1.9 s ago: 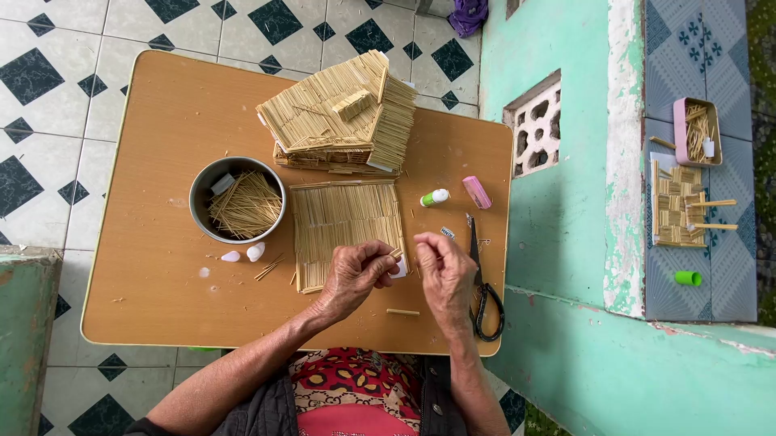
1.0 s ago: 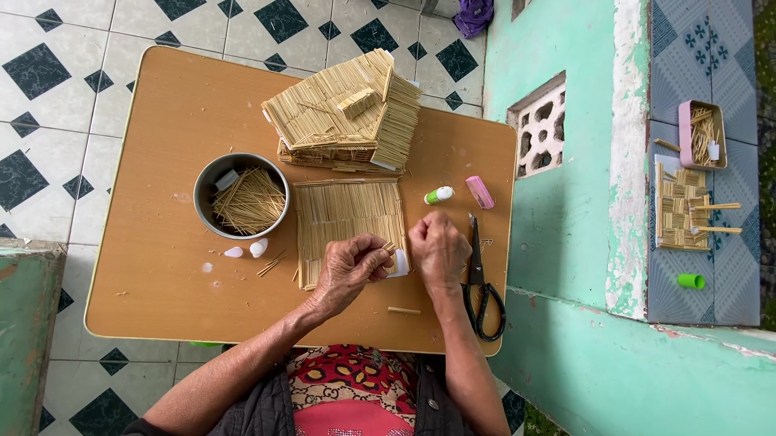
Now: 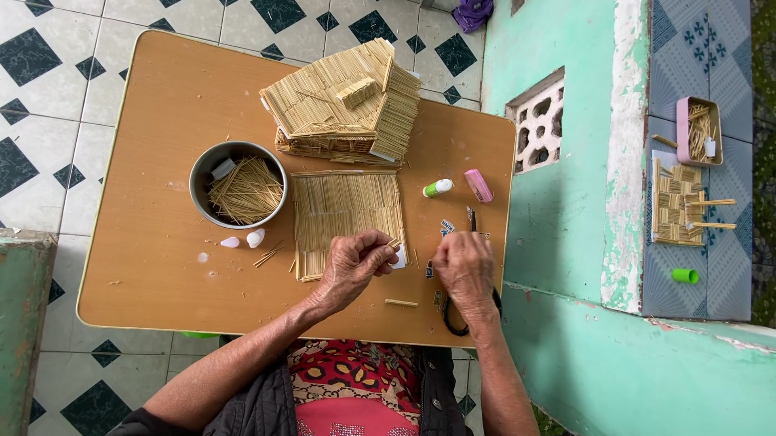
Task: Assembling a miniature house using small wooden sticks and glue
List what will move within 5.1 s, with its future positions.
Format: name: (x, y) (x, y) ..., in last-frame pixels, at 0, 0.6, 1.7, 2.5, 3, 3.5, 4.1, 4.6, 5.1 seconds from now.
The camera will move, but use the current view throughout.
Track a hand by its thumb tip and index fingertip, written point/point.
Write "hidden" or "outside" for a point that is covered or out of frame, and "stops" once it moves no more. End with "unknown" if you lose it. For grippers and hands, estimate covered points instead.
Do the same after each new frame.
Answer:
left hand: (393, 247)/(397, 253) (400, 254)/(403, 261) (385, 235)/(388, 238) stops
right hand: (447, 243)/(449, 254) (410, 257)/(410, 254) (411, 268)/(415, 279) (403, 266)/(406, 275) (400, 266)/(405, 276) (400, 266)/(404, 275) (400, 265)/(404, 275) (403, 265)/(405, 268) (400, 268)/(400, 266)

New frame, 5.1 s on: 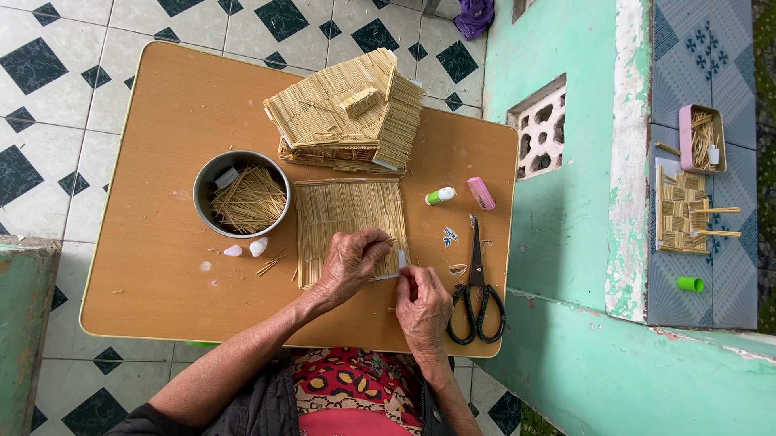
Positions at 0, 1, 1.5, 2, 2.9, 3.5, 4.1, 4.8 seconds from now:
right hand: (403, 274)/(403, 272) (406, 268)/(402, 263) (403, 266)/(398, 263) (406, 268)/(403, 261) (403, 266)/(402, 260) (404, 264)/(399, 262) (415, 263)/(405, 261) (411, 266)/(401, 266)

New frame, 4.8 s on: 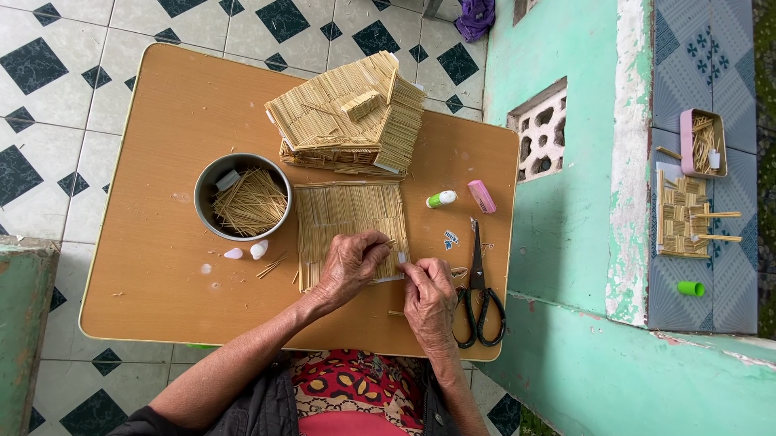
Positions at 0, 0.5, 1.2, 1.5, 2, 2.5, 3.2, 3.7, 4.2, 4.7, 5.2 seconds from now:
small piece of glued sticks: (389, 242) (389, 243) (389, 243) (388, 243) (389, 243) (400, 255) (396, 252) (393, 248) stops
right hand: (412, 270)/(401, 269) (399, 272)/(406, 274) (402, 273)/(405, 275) (402, 269)/(409, 274) (414, 286)/(412, 291) (403, 284)/(407, 287) (411, 269)/(414, 271) (403, 271)/(411, 278) stops

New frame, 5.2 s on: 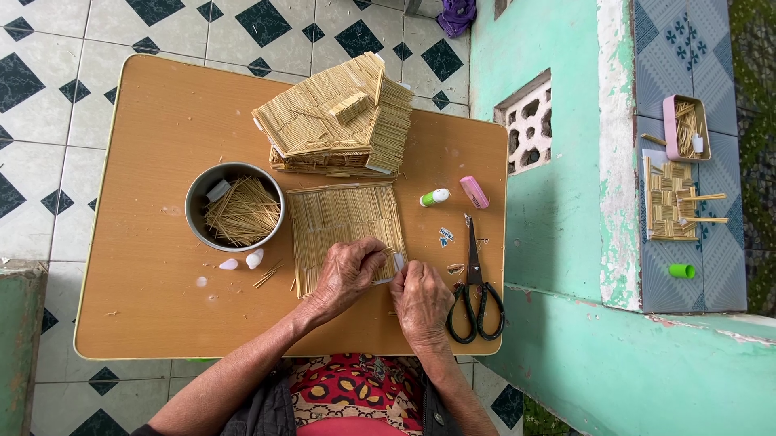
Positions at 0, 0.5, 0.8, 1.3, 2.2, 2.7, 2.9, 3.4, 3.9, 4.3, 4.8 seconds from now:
small piece of glued sticks: (387, 249) (388, 250) (388, 249) (386, 249) (386, 248) (386, 249) (387, 250) (387, 250) (386, 251) (401, 264) (407, 271)
left hand: (385, 253)/(386, 257) (386, 252)/(385, 258) (386, 255)/(387, 259) (383, 255)/(385, 256) (383, 254)/(385, 256) (382, 255)/(385, 256) (387, 250)/(377, 260) (385, 254)/(385, 259) (383, 253)/(386, 259) (399, 265)/(399, 271) (405, 272)/(407, 276)
right hand: (401, 272)/(408, 279) (404, 280)/(411, 288) (415, 278)/(417, 280) (414, 282)/(409, 273) (411, 284)/(414, 289) (403, 280)/(409, 285) (405, 278)/(409, 286) (409, 283)/(414, 289) (408, 286)/(412, 294) (420, 280)/(422, 286) (415, 273)/(422, 264)

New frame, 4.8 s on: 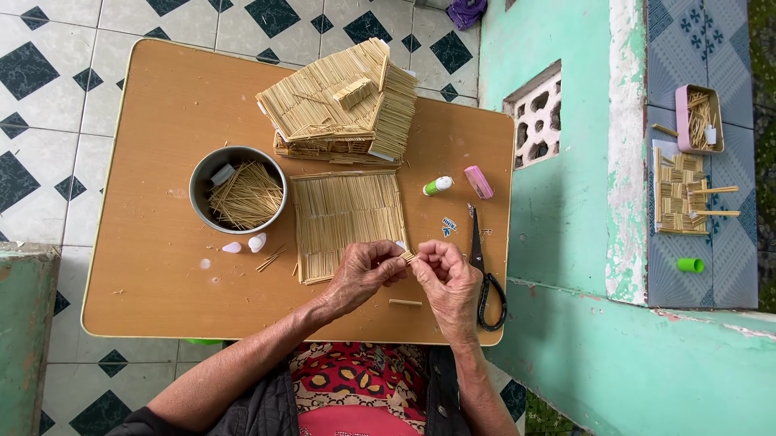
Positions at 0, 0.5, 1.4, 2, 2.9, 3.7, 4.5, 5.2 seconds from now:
small piece of glued sticks: (407, 257) (411, 253) (419, 245) (423, 240) (422, 248) (406, 254) (389, 232) (392, 235)
left hand: (405, 258)/(407, 262) (410, 254)/(415, 259) (426, 253)/(427, 255) (394, 235)/(404, 235) (409, 262)/(417, 258) (397, 257)/(413, 261) (390, 238)/(391, 243) (389, 243)/(392, 249)
right hand: (416, 259)/(422, 250) (411, 254)/(418, 252) (420, 248)/(425, 241) (422, 235)/(424, 234) (408, 250)/(413, 257) (404, 253)/(407, 252) (428, 265)/(419, 260) (418, 268)/(417, 270)

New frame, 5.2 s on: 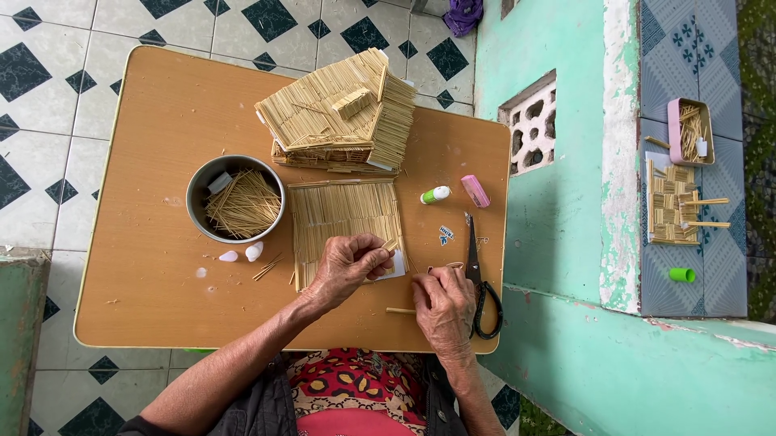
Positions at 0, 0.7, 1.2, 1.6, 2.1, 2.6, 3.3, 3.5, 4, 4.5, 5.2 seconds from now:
black scissors: (474, 276) (474, 276) (474, 276) (474, 276) (474, 276) (470, 276) (475, 285) (462, 263) (442, 231) (441, 232) (463, 287)
small piece of glued sticks: (390, 245) (392, 247) (408, 256) (406, 261) (415, 260) (414, 250) (411, 242) (413, 243) (416, 259) (414, 273) (414, 249)
left hand: (387, 253)/(390, 258) (388, 256)/(391, 260) (409, 264)/(411, 269) (406, 269)/(415, 276) (416, 270)/(419, 272) (413, 254)/(412, 265) (410, 248)/(415, 257) (412, 250)/(415, 254) (416, 262)/(421, 267) (415, 261)/(427, 277) (412, 258)/(419, 257)
right hand: (416, 277)/(415, 280) (511, 282)/(511, 280) (403, 262)/(406, 252) (408, 259)/(412, 256) (415, 262)/(416, 259) (468, 316)/(490, 287) (461, 318)/(475, 271) (441, 285)/(464, 244) (420, 248)/(443, 217) (417, 257)/(436, 219) (444, 318)/(460, 262)

